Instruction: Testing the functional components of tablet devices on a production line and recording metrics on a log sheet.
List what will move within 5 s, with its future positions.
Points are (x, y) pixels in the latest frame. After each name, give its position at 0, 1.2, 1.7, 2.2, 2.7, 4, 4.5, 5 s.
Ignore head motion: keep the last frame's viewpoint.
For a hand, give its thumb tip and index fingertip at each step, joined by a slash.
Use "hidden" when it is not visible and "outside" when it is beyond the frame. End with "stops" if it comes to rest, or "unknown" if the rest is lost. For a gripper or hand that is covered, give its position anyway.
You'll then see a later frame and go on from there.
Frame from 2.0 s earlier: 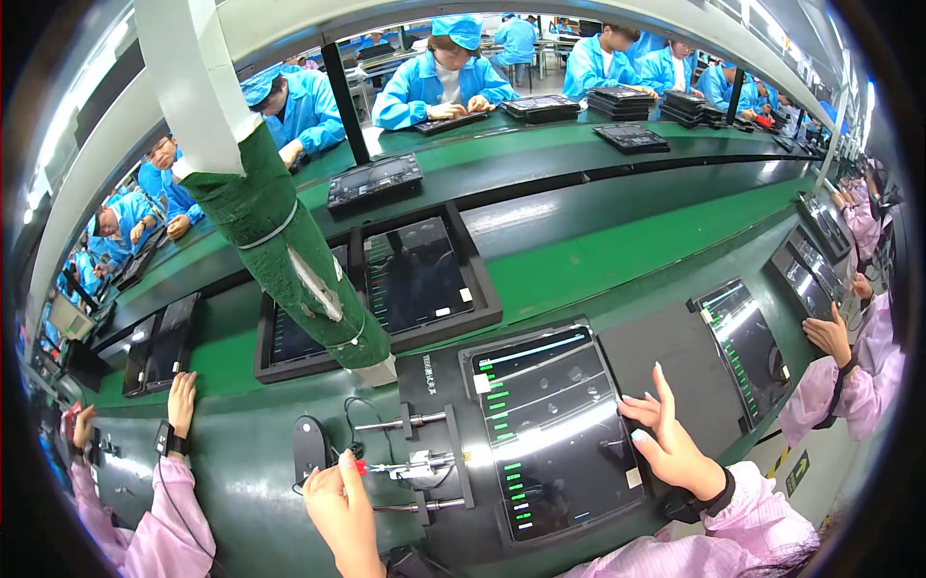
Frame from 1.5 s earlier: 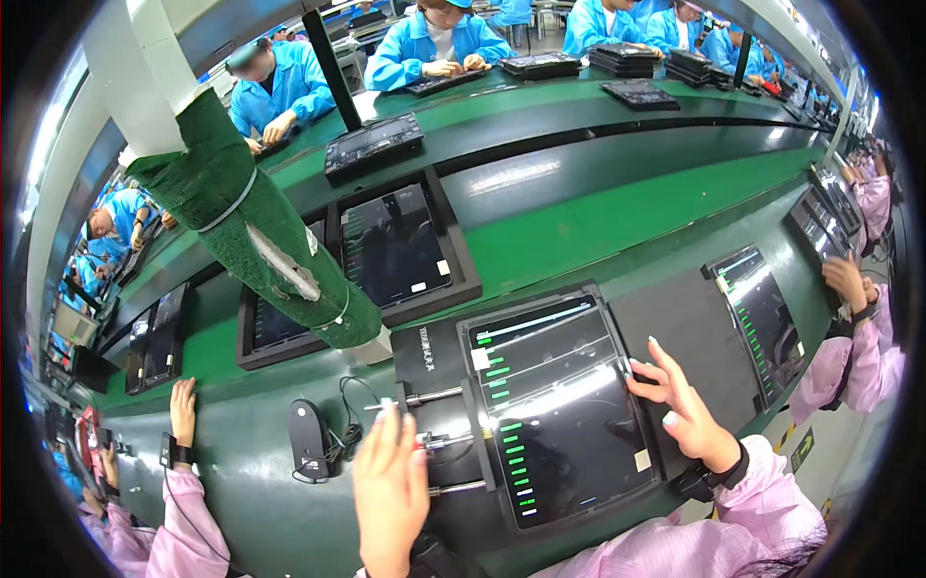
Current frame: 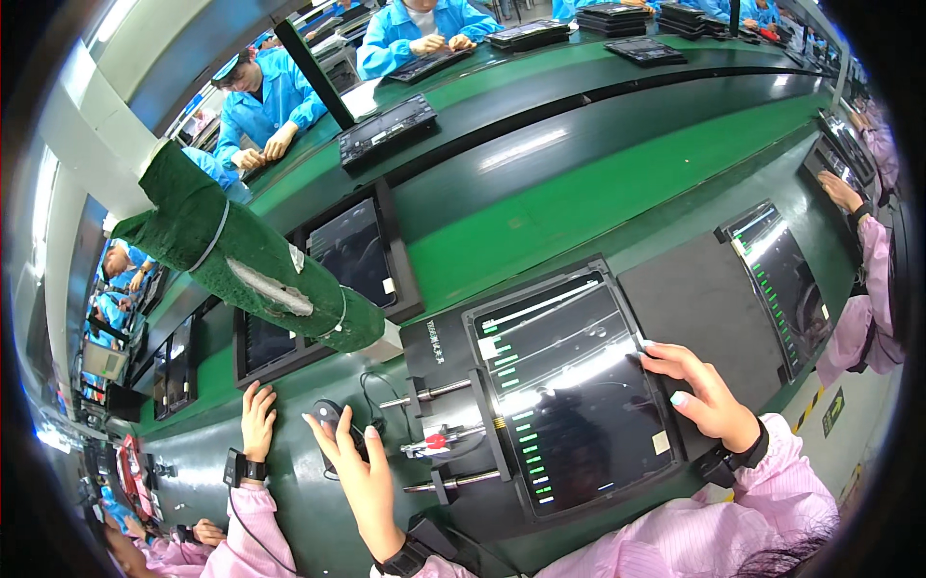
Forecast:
black tablet with green test list: (574, 390) (591, 372) (703, 326) (708, 308) stops
black tablet with green test list: (781, 286) (781, 286) (781, 286) (781, 286) (781, 286) (780, 265) (695, 318) (643, 337)
red-handled toggle clamp lever: (435, 441) (427, 437) (432, 437) (430, 435) (429, 436) (453, 474) stops
left hand: (366, 431)/(348, 411) (437, 445)/(418, 421) (440, 448)/(416, 424) (434, 444)/(421, 425) (433, 444)/(421, 425) (593, 536)/(588, 524) (649, 477)/(644, 473) (654, 454)/(654, 446)
right hand: (673, 403)/(654, 351) (668, 407)/(653, 359) (779, 309)/(756, 314) (823, 285)/(828, 272) (843, 295)/(826, 300) (855, 281)/(821, 280) (796, 348)/(747, 317) (762, 366)/(695, 351)

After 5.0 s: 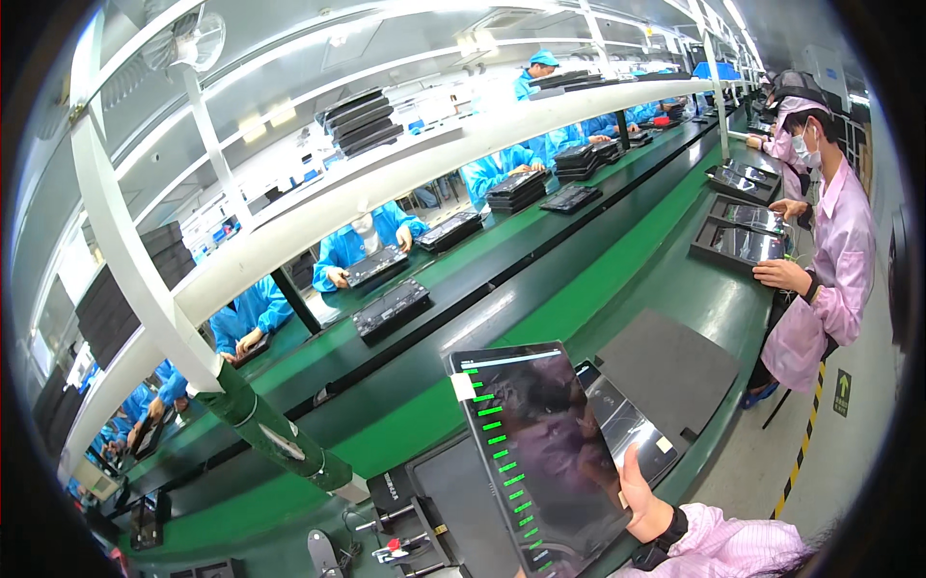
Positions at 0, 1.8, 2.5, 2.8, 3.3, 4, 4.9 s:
black tablet with green test list: (543, 455) (498, 504) (494, 503) (494, 503) (494, 503) (494, 503) (470, 473)
red-handled toggle clamp lever: (394, 545) (355, 550) (399, 543) (401, 544) (408, 545) (405, 548) hidden
left hand: (570, 531)/(573, 527) (364, 556)/(353, 547) (413, 560)/(403, 543) (404, 555)/(403, 542) (369, 552)/(365, 542) (430, 560)/(416, 544) (362, 538)/(357, 533)
right hand: (637, 440)/(584, 451) (554, 482)/(551, 446) (551, 472)/(545, 451) (551, 475)/(546, 455) (554, 482)/(547, 463) (552, 488)/(543, 472) (532, 492)/(523, 475)

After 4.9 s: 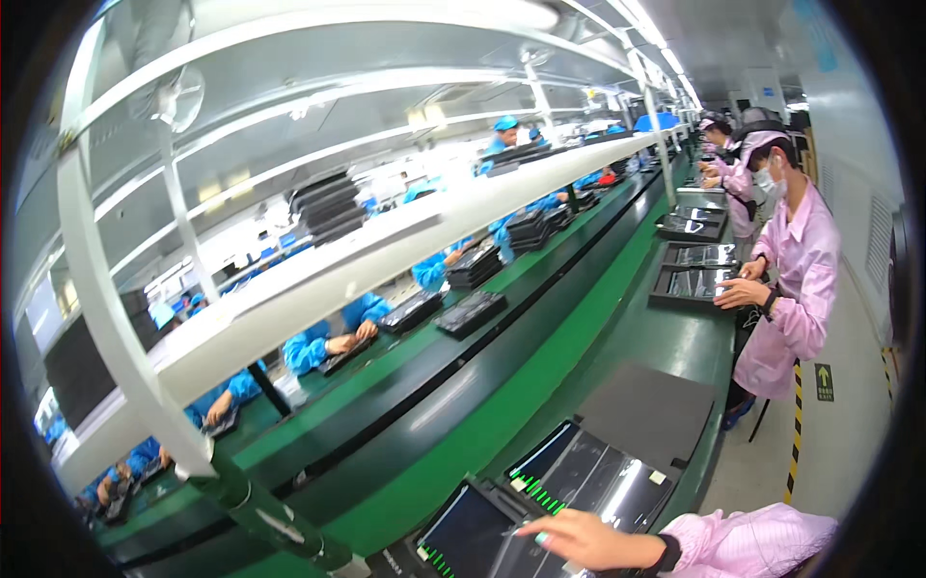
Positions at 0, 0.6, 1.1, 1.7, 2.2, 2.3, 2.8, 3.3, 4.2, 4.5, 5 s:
black tablet with green test list: (593, 481) (593, 481) (593, 481) (593, 481) (593, 481) (593, 481) (593, 481) (510, 415) (473, 406) (466, 411) (445, 413)
black tablet with green test list: (475, 538) (512, 491) (539, 452) (664, 402) (649, 397) (649, 397) (649, 397) (564, 347) (526, 342) (515, 349) (503, 354)
flat dark foam tray: (629, 441) (629, 441) (629, 441) (629, 441) (629, 441) (629, 441) (617, 436) (543, 385) (504, 376) (495, 381) (478, 386)
left hand: outside (407, 552)/(395, 542) (493, 533)/(514, 515) (493, 576)/(540, 575) outside outside outside outside outside outside outside
right hand: (542, 543)/(529, 531) (542, 551)/(525, 548) (637, 471)/(616, 474) (707, 353)/(685, 384) (729, 383)/(726, 392) (730, 417)/(730, 420) (666, 521)/(698, 470) (582, 433)/(604, 391) (535, 416)/(559, 383) (547, 424)/(567, 377) (519, 429)/(535, 386)

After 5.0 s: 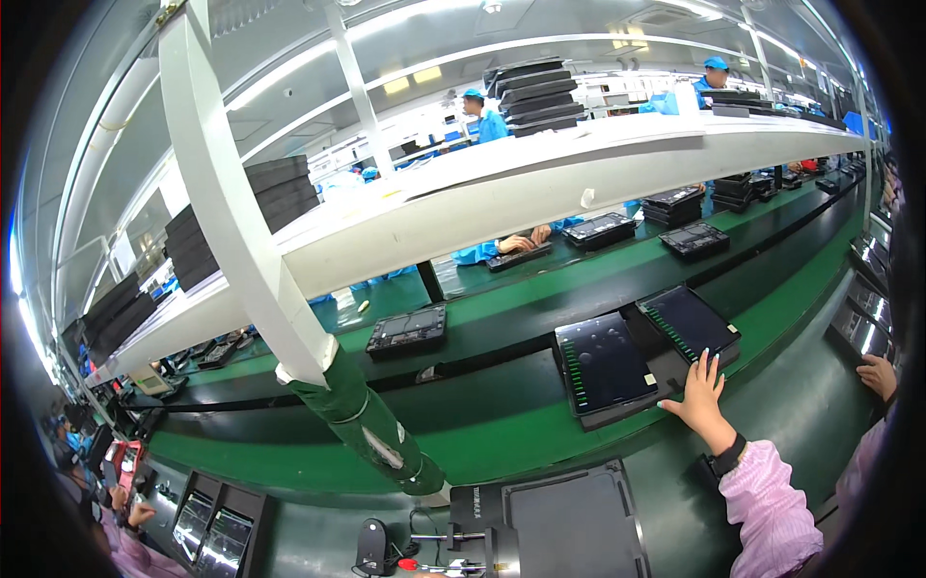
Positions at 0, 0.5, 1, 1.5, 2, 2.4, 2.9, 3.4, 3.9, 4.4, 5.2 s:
black tablet with green test list: (687, 322) (682, 341) stops
left hand: (426, 575)/outside (499, 561)/(495, 556) (475, 560)/(479, 560) (479, 563)/(484, 564) (480, 563)/(485, 565) (480, 564)/(484, 565) (494, 540)/(502, 541) (515, 514)/(520, 517) (518, 512)/(523, 516) (522, 508)/(526, 513) (525, 506)/(527, 513)
right hand: (662, 408)/(698, 369) (722, 451)/(697, 468) (680, 491)/(661, 507) (685, 488)/(667, 505) (692, 482)/(675, 500) (696, 479)/(683, 499) (690, 478)/(675, 495) (684, 474)/(667, 496) (691, 469)/(675, 489) (686, 471)/(673, 489) (694, 464)/(679, 485)

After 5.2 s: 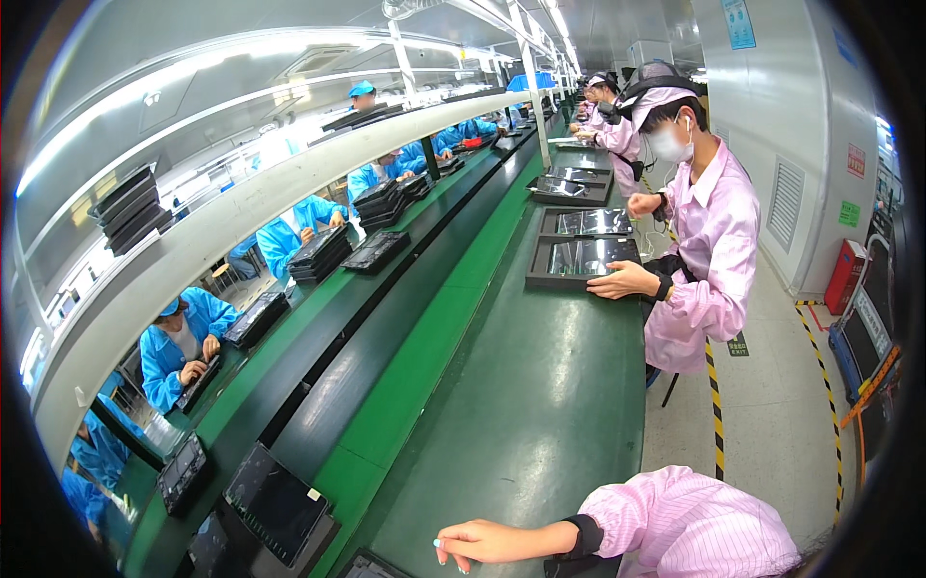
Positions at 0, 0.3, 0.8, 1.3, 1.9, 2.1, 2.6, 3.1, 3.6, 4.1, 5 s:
black two-slot foam tray: (583, 246) (583, 246) (583, 246) (583, 246) (583, 246) (583, 246) (583, 246) (583, 246) (583, 246) (583, 246) (540, 336)
black tablet with green test list: (589, 257) (589, 257) (589, 257) (589, 257) (589, 257) (589, 257) (589, 257) (589, 257) (589, 257) (589, 257) (538, 351)
black tablet with green and red test list: (590, 223) (590, 223) (590, 223) (590, 223) (590, 223) (590, 223) (590, 223) (590, 223) (590, 223) (590, 223) (570, 295)
right hand: (437, 543)/(444, 561) (438, 537)/(445, 555) (436, 534)/(444, 553) (431, 542)/(439, 559) (438, 523)/(442, 540) (441, 515)/(443, 532) (593, 442)/(582, 448) (585, 531)/(555, 510) (585, 493)/(559, 474) (594, 508)/(567, 477) (546, 438)/(556, 431)

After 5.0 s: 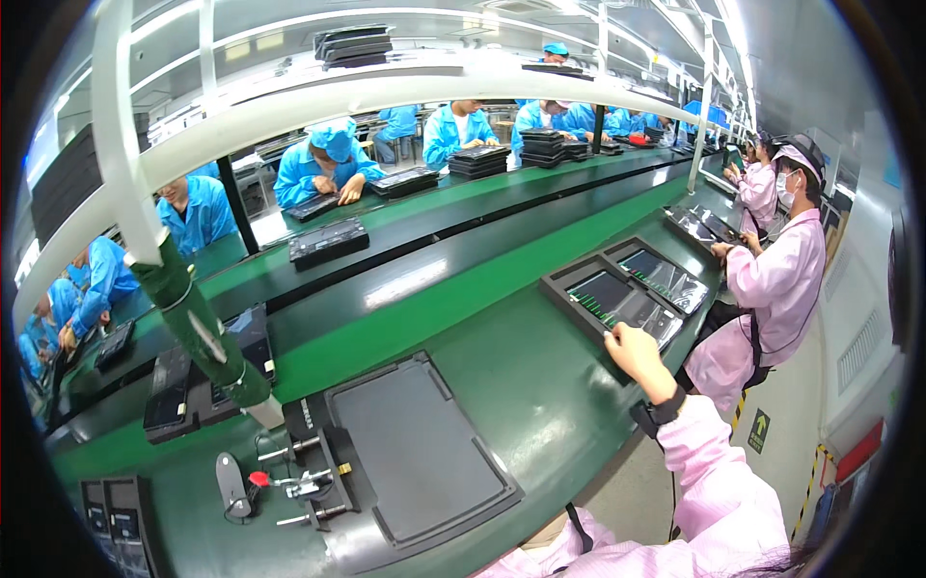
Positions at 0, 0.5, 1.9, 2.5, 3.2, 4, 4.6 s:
black two-slot foam tray: (628, 293) (632, 304) (552, 365) (544, 363) stops
black tablet with green test list: (619, 308) (628, 321) (514, 426) (553, 420) (560, 400) (540, 408) (481, 451)
black tablet with green and red test list: (663, 277) (666, 283) (607, 349) (616, 341) stops
left hand: outside (241, 504)/(259, 509) (306, 506)/(320, 517) (507, 467)/(503, 467) (512, 457)/(505, 460) (575, 467)/(573, 464) (242, 490)/(256, 499)
right hand: (610, 335)/(617, 338) (588, 333)/(608, 334) (573, 408)/(583, 369) (616, 368)/(585, 383) (622, 360)/(587, 369) (605, 381)/(558, 395) (534, 413)/(510, 429)

